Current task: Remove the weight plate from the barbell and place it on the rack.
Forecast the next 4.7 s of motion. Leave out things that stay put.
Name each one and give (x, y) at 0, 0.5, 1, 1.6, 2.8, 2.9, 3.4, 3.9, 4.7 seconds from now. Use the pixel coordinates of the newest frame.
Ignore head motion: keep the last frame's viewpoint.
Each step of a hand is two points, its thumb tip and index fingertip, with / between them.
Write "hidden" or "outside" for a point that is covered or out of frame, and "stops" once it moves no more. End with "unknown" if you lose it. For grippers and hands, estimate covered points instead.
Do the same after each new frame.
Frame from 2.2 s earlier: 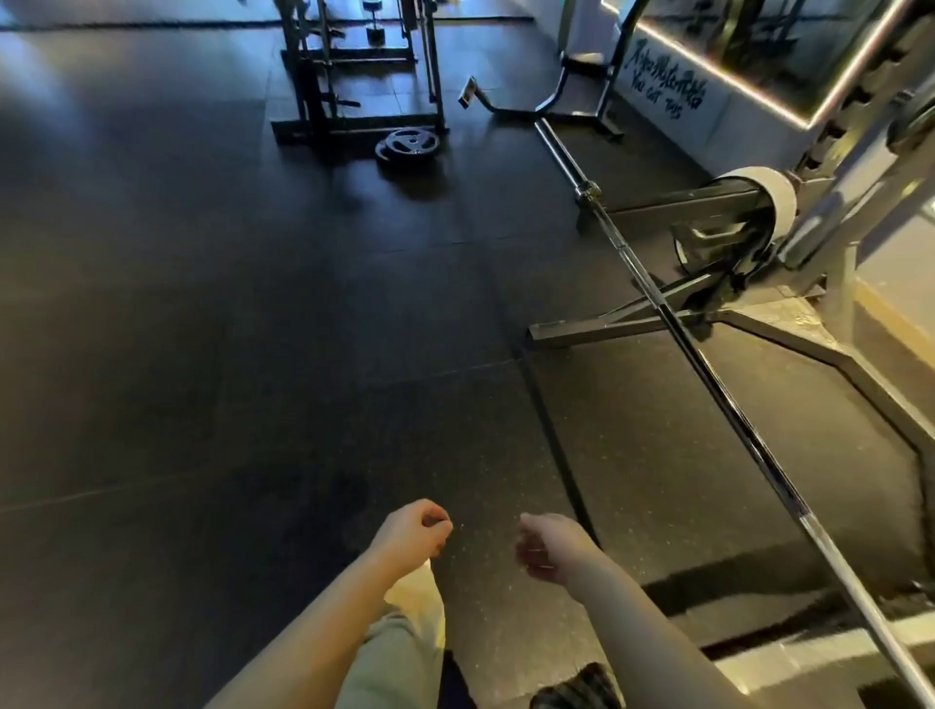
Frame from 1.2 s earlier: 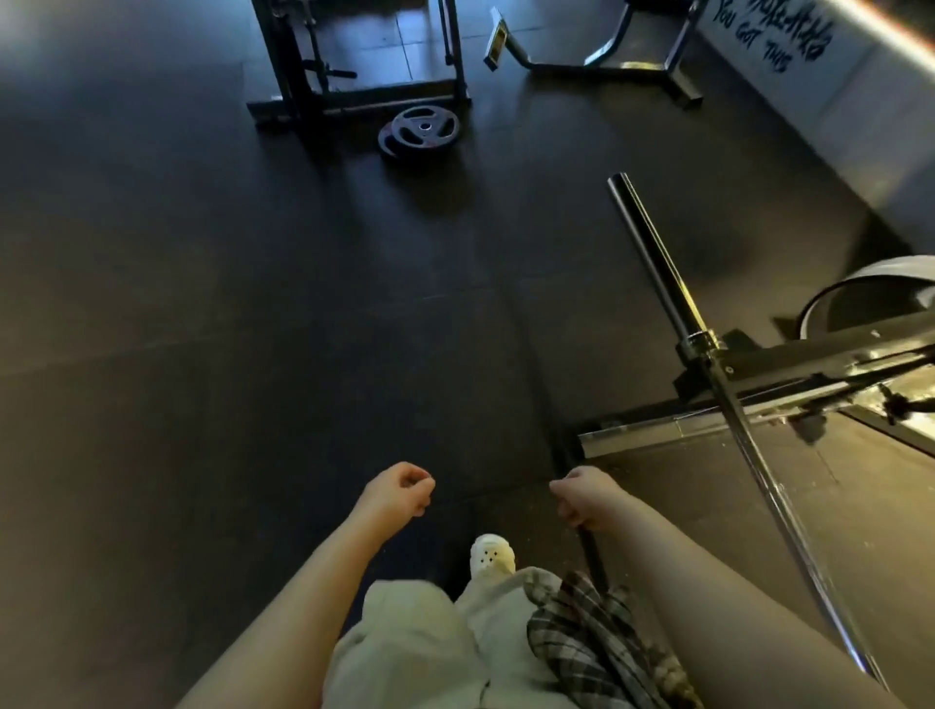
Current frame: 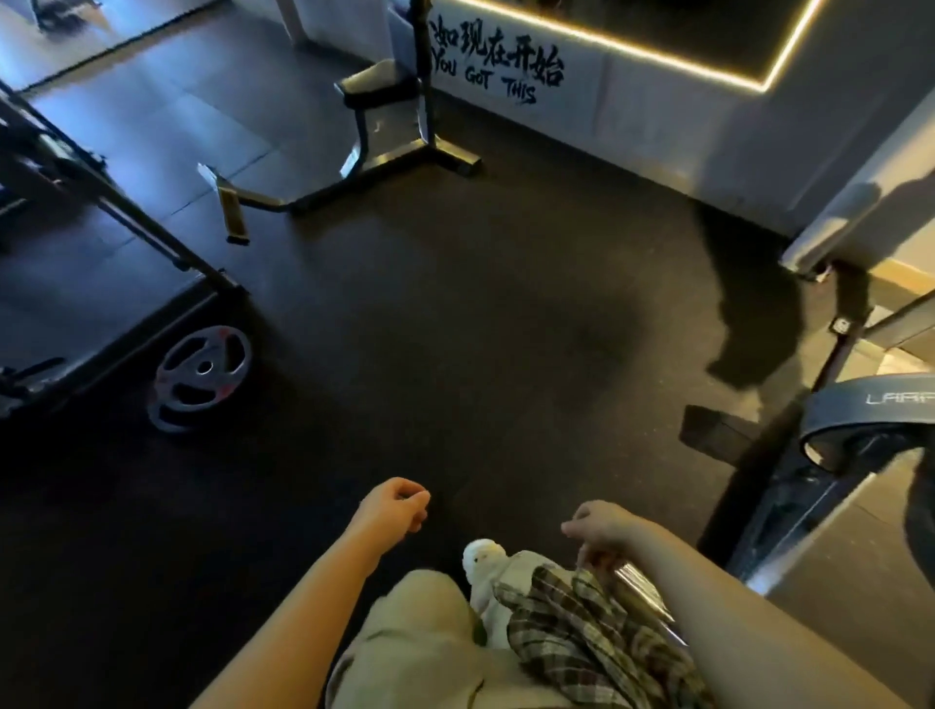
left hand: (426, 493)/(428, 490) (486, 336)/(490, 335) (541, 258)/(543, 260) (711, 160)/(711, 164) outside outside outside outside outside
right hand: (564, 526)/(569, 538) (551, 374)/(551, 384) (603, 295)/(596, 304) (786, 183)/(774, 194) outside outside outside outside outside

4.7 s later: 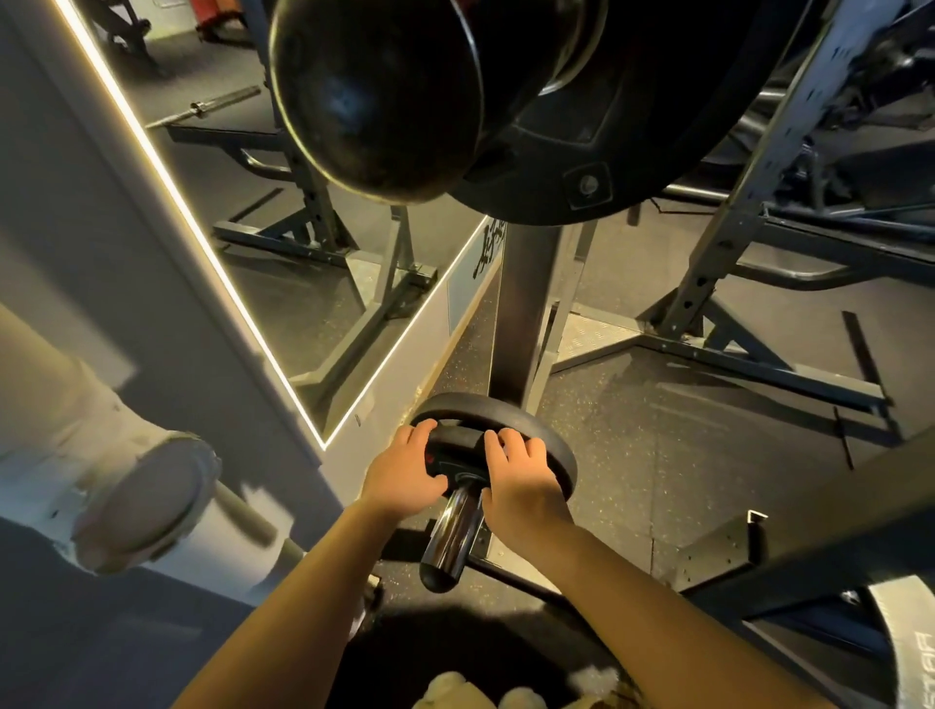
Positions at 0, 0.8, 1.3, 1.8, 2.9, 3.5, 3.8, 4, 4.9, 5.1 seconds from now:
small black 2.5 kg weight plate: (465, 468) (485, 477) (478, 479) (470, 480) (477, 495) (460, 502) (466, 510) (469, 516) (455, 519) (457, 525)
left hand: (444, 470)/(431, 415) (511, 458)/(503, 430) (481, 448)/(479, 424) (446, 446)/(441, 428) (512, 492)/(484, 456) (441, 467)/(433, 470) (469, 492)/(443, 474) (482, 506)/(459, 475) (445, 495)/(430, 480) (460, 506)/(435, 492)
right hand: (489, 499)/(492, 447) (524, 496)/(533, 478) (517, 492)/(531, 469) (493, 476)/(502, 447) (523, 528)/(533, 498) (480, 504)/(491, 462) (500, 527)/(514, 497) (509, 548)/(526, 519) (498, 530)/(492, 496) (501, 546)/(506, 514)

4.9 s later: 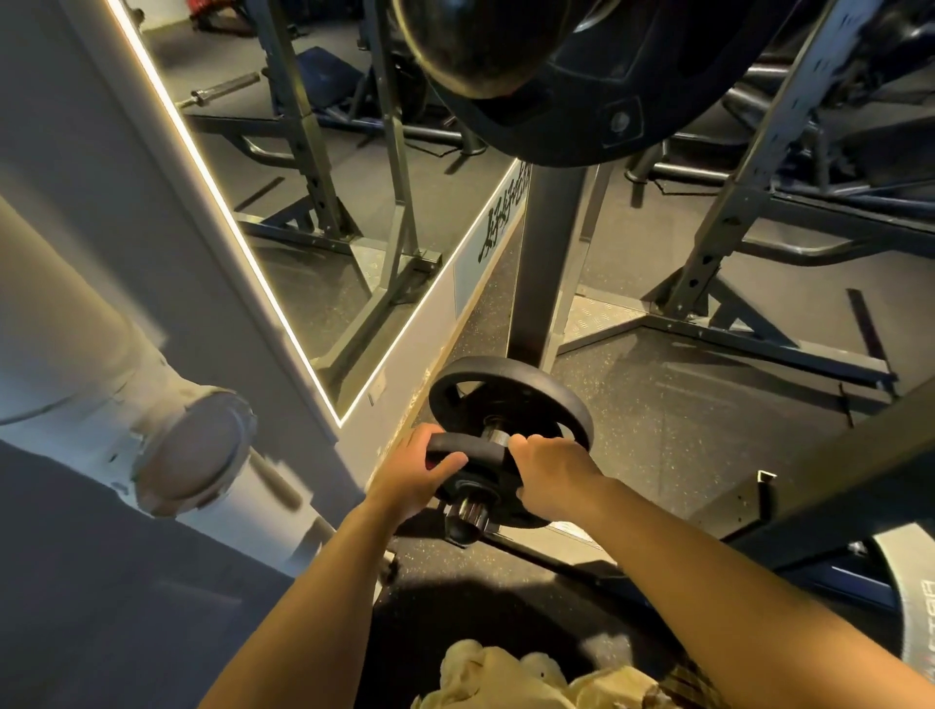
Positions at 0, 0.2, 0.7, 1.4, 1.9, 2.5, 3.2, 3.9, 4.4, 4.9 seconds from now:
small black 2.5 kg weight plate: (475, 481) (478, 488) (486, 529) (469, 533) (441, 517) hidden outside outside outside outside
left hand: (469, 451)/(453, 440) (484, 460)/(458, 450) (501, 517)/(471, 477) (455, 520)/(435, 491) (386, 483)/(368, 485) unknown
right hand: (521, 482)/(513, 452) (524, 498)/(527, 468) (523, 557)/(530, 520) (507, 547)/(525, 520) (484, 487)/(483, 451) unknown

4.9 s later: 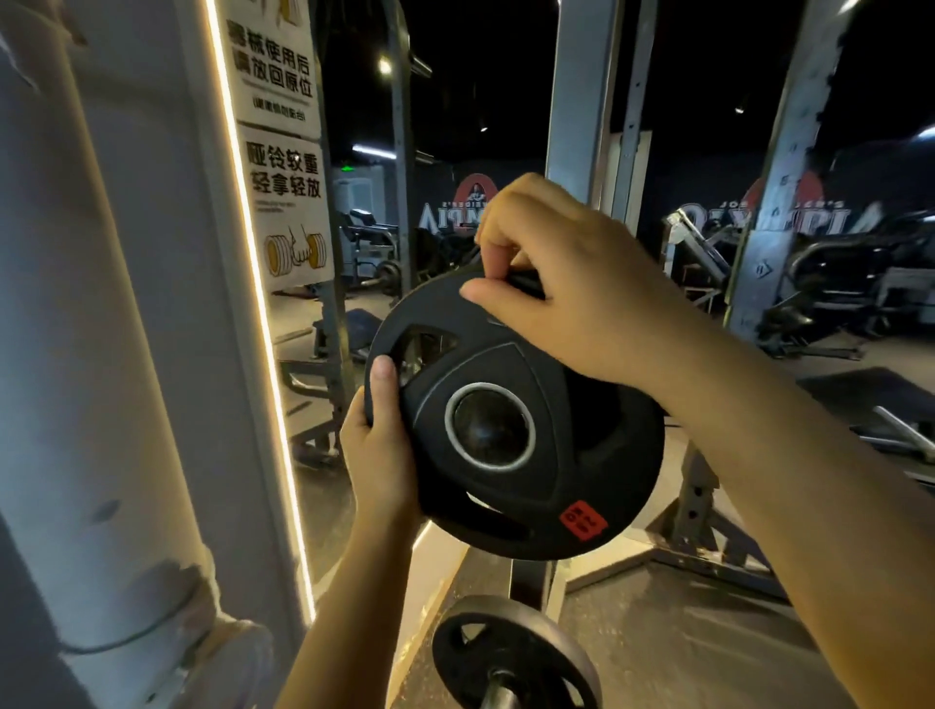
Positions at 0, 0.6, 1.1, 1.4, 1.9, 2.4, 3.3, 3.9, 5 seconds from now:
small black 2.5 kg weight plate: (507, 415) (516, 407) (521, 408) (514, 406) (520, 403) (518, 403) (532, 391) (525, 388) (538, 377)
left hand: (386, 366)/(416, 367) (407, 337)/(427, 343) (440, 299)/(452, 319) (408, 380)/(441, 379) (419, 318)/(444, 337) (423, 286)/(449, 330) (500, 227)/(488, 295) (415, 365)/(439, 376) unknown
right hand: (462, 279)/(492, 259) (506, 280)/(520, 287) (565, 294)/(561, 296) (437, 275)/(491, 284) (511, 312)/(546, 275) (483, 304)/(535, 280) (590, 325)/(595, 322) (509, 279)/(530, 282) (553, 279)/(530, 244)

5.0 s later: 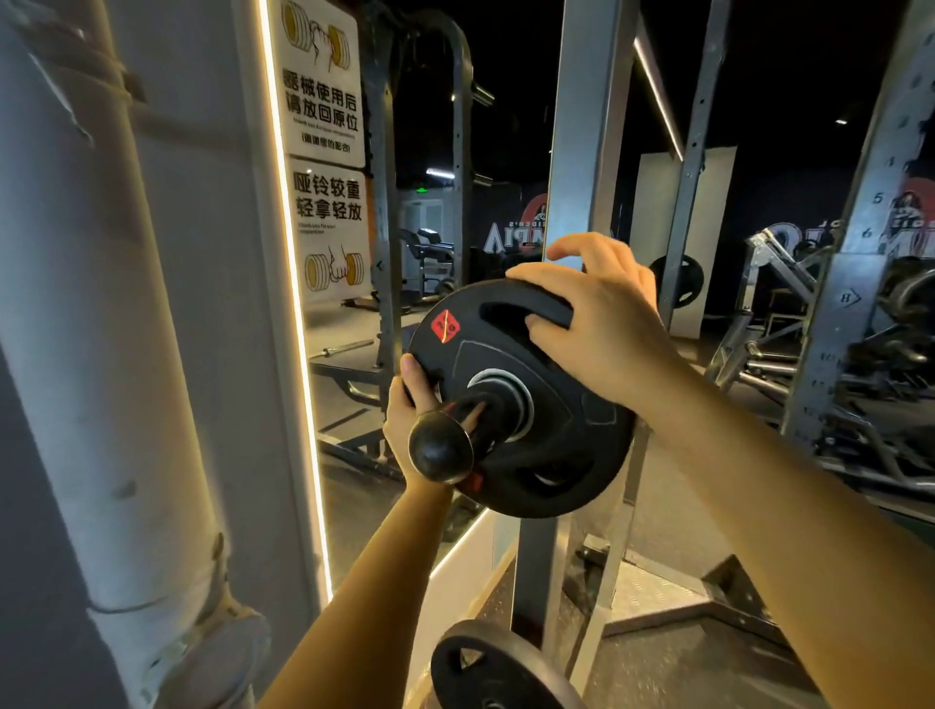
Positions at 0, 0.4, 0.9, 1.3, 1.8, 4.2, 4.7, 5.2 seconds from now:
right hand: (532, 303)/(513, 268) (555, 324)/(545, 277) (588, 377)/(612, 326) (583, 348)/(585, 297) (576, 428)/(639, 380) (509, 302)/(492, 260) (600, 467)/(648, 403) outside

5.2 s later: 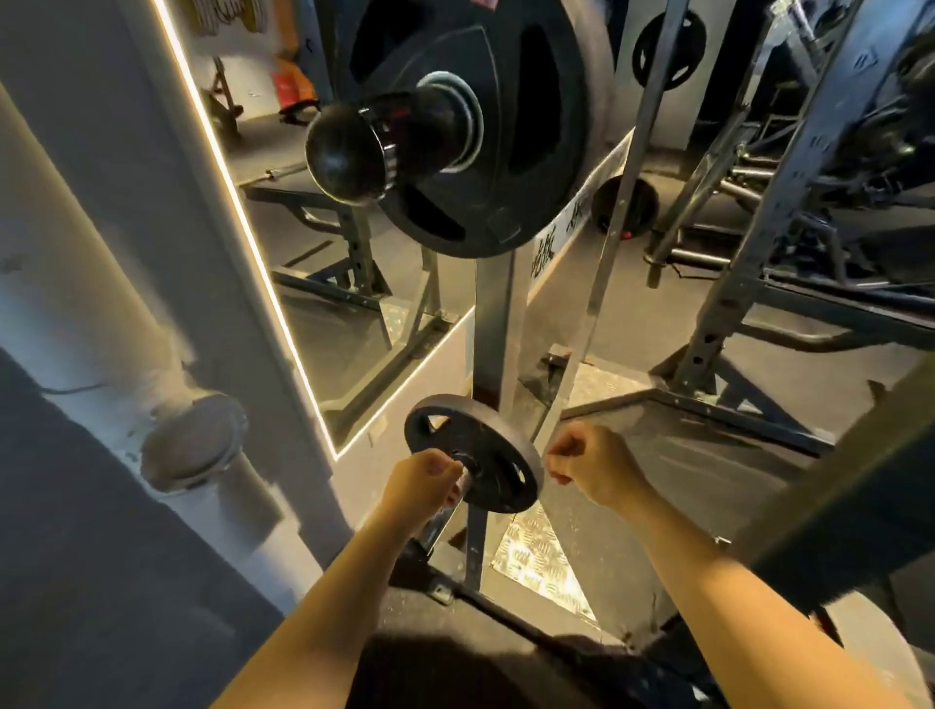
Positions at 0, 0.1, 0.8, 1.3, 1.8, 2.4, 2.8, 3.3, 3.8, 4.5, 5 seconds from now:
left hand: (459, 464)/(461, 480) (458, 467)/(458, 484) (451, 448)/(457, 395) (438, 425)/(452, 408) (453, 417)/(464, 404) (430, 427)/(440, 418) (454, 417)/(471, 407) (426, 427)/(441, 418) (451, 420)/(463, 408) (419, 430)/(435, 422) (459, 428)/(471, 420)
right hand: (543, 457)/(551, 458) (531, 465)/(548, 468) (501, 455)/(505, 436) (503, 456)/(510, 439) (502, 467)/(514, 452) (485, 442)/(493, 423) (503, 478)/(513, 457) (485, 452)/(495, 429) (496, 475)/(507, 457) (478, 449)/(489, 425) (503, 498)/(515, 476)

